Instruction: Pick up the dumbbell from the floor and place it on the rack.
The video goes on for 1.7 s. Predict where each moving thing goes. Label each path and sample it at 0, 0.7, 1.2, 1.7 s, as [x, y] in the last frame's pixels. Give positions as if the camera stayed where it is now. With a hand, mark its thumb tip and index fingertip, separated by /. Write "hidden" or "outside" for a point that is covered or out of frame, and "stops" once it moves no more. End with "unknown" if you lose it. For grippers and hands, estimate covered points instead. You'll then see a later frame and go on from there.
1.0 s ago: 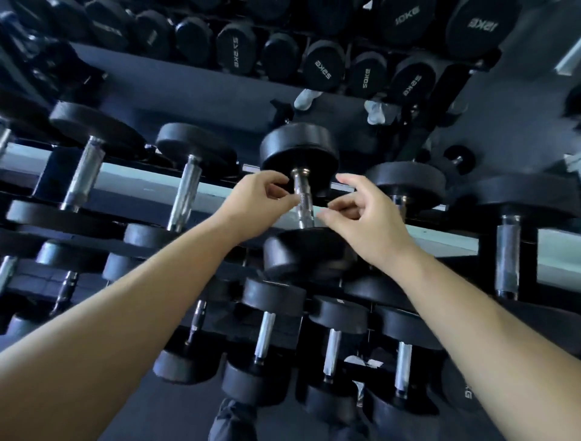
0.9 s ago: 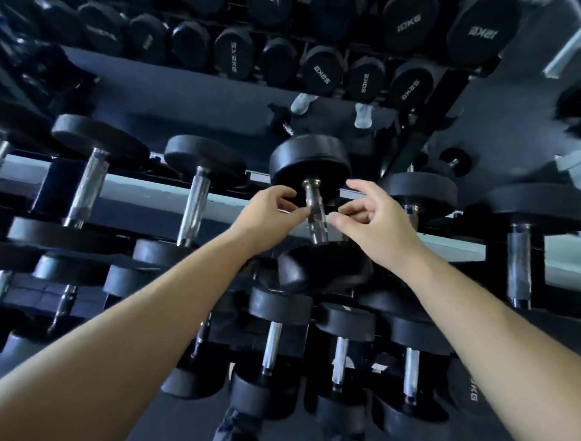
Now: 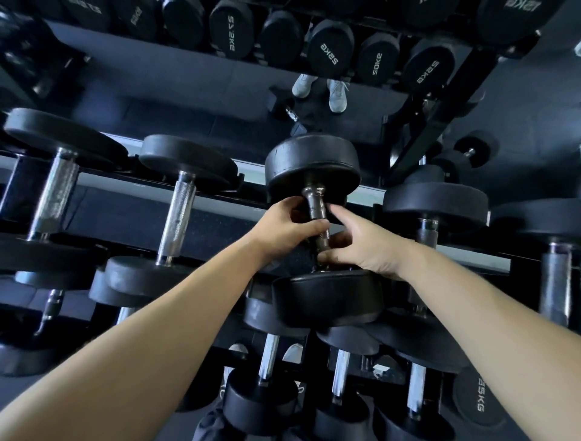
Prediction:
black round dumbbell with chrome handle: [319, 228] [311, 235] [299, 244] [298, 244]
left hand: [328, 223]/[319, 210] [317, 233]/[319, 220] [304, 244]/[308, 231] [303, 244]/[301, 223]
right hand: [319, 257]/[310, 207] [306, 265]/[308, 208] [294, 273]/[300, 221] [289, 265]/[314, 227]

